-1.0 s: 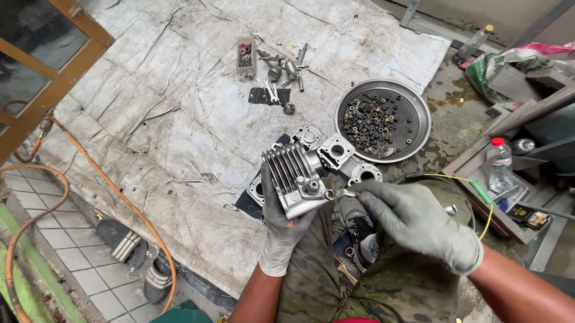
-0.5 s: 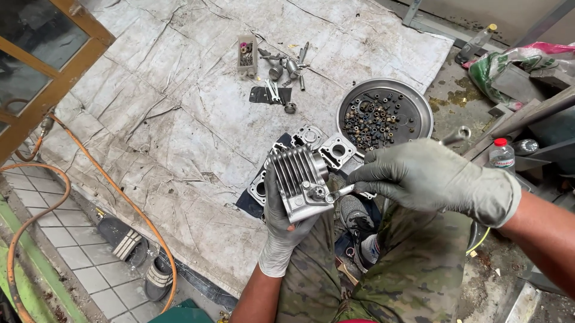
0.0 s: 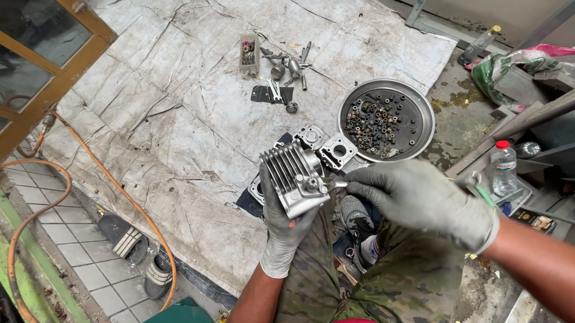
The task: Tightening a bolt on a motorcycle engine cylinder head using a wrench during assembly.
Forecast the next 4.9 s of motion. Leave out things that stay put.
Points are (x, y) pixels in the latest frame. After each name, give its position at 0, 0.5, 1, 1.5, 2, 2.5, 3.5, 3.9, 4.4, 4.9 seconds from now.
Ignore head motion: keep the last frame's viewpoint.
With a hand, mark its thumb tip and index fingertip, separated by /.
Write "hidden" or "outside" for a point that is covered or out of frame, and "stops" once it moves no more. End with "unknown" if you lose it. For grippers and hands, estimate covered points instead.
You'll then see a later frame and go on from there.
finned silver engine cylinder: (295, 179) (301, 185) (306, 188) (291, 179) (303, 186) (304, 186) (309, 184) (309, 184) (296, 177) (305, 183)
silver ring wrench: (342, 184) (365, 196) (350, 204) (337, 192) (351, 201) (347, 201) (350, 200) (349, 199) (340, 189) (374, 218)
left hand: (325, 198)/(265, 171) (328, 206)/(274, 172) (331, 212)/(281, 177) (319, 199)/(262, 170) (328, 214)/(274, 173) (331, 211)/(274, 173) (335, 206)/(282, 177) (336, 209)/(283, 177) (326, 194)/(265, 165) (328, 207)/(280, 173)
right hand: (363, 191)/(347, 182) (383, 209)/(372, 198) (368, 206)/(344, 194) (348, 208)/(337, 194) (371, 204)/(350, 191) (371, 205)/(348, 193) (359, 198)/(359, 198) (361, 196)/(361, 192) (349, 198)/(342, 191) (390, 237)/(384, 216)

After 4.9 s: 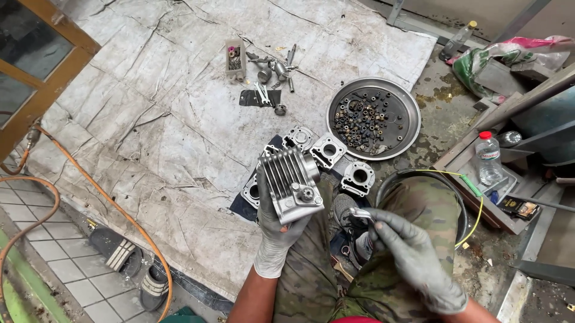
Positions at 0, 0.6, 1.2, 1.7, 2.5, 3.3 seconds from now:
silver ring wrench: (363, 214) (336, 197) (338, 200) (339, 197) (340, 198) (331, 197)
right hand: (379, 232)/(372, 212) (351, 201)/(341, 196) (355, 201)/(350, 200) (350, 197)/(342, 193) (345, 192)/(346, 195) (353, 205)/(332, 193)

